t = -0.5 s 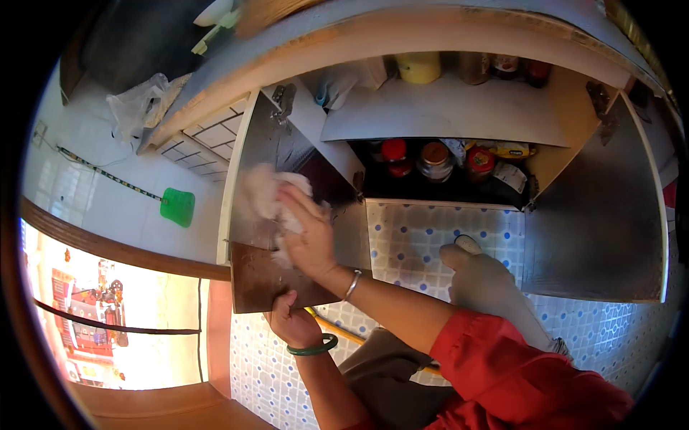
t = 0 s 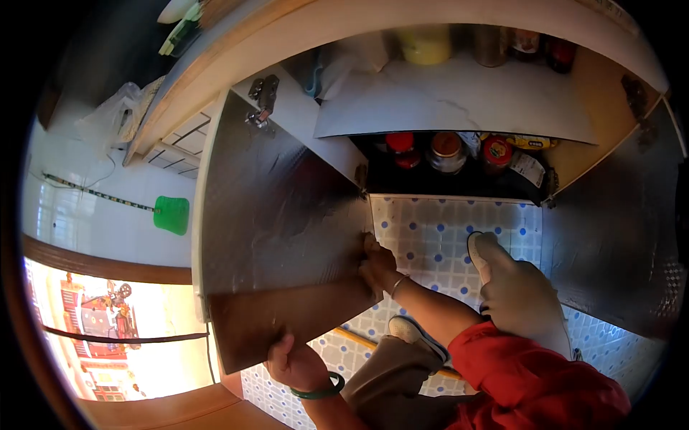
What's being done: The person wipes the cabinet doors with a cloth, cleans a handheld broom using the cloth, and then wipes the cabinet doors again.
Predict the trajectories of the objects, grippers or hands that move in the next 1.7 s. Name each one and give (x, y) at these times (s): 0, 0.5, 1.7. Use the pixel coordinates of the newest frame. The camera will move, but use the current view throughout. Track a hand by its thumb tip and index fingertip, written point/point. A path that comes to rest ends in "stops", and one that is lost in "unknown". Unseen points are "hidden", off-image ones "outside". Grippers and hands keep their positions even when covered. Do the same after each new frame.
pale pink cleaning cloth: (369, 271) (283, 193) (425, 269)
left hand: (283, 342)/(270, 319) (286, 346)/(275, 323) (341, 317)/(288, 288)
right hand: (363, 258)/(365, 244) (297, 205)/(290, 177) (394, 256)/(399, 249)

